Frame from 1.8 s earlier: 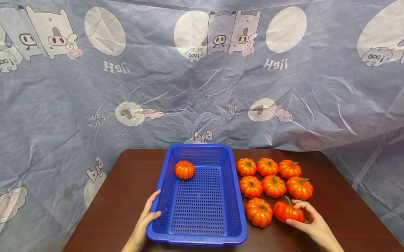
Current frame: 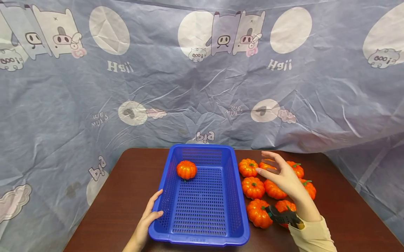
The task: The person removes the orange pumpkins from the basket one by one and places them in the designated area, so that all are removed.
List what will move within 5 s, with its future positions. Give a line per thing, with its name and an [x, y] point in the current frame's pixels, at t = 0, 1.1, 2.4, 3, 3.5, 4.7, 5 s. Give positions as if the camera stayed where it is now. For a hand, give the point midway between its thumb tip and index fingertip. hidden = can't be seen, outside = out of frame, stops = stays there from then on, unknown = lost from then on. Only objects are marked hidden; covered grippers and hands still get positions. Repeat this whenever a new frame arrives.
small orange pumpkin: [186, 170] [186, 170] [186, 169] [186, 171] [185, 174] [198, 157] [209, 154]
right hand: [264, 161] [201, 151] [192, 166] [194, 170] [193, 175] [208, 153] [220, 149]

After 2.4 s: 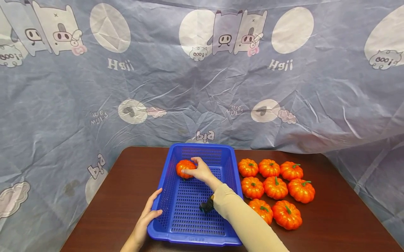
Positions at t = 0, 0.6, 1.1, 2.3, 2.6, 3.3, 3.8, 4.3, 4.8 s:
small orange pumpkin: [186, 169] [185, 171] [185, 173] [198, 156] [210, 153] [253, 158] [288, 175] [312, 194] [323, 212]
right hand: [192, 165] [193, 170] [193, 175] [208, 152] [220, 149] [263, 153] [298, 168] [319, 187] [326, 199]

